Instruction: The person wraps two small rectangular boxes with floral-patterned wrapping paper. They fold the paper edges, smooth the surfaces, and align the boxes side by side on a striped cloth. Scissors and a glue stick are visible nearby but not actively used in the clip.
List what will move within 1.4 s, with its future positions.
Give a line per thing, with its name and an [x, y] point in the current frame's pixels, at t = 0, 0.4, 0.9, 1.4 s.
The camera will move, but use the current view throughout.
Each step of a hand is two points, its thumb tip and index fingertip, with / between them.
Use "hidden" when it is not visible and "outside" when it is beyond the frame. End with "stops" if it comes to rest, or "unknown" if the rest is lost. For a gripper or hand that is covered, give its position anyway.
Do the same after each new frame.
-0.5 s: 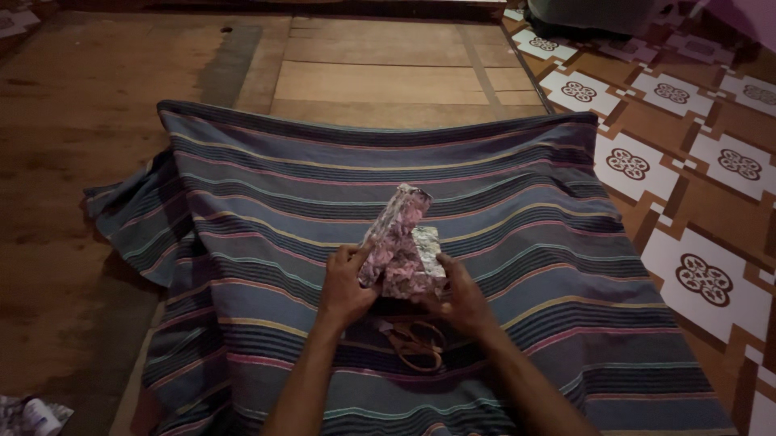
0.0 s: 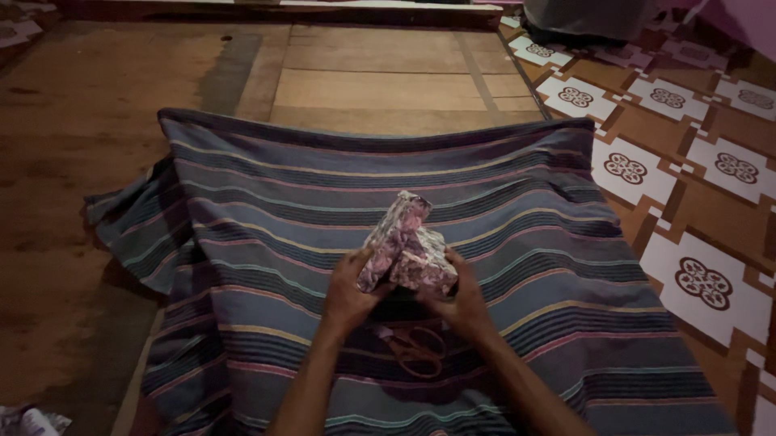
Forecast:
left hand: [391, 286]/[372, 246] [383, 270]/[365, 248] [383, 276]/[367, 251] [384, 281]/[369, 253]
right hand: [419, 295]/[445, 250] [426, 295]/[444, 261] stops

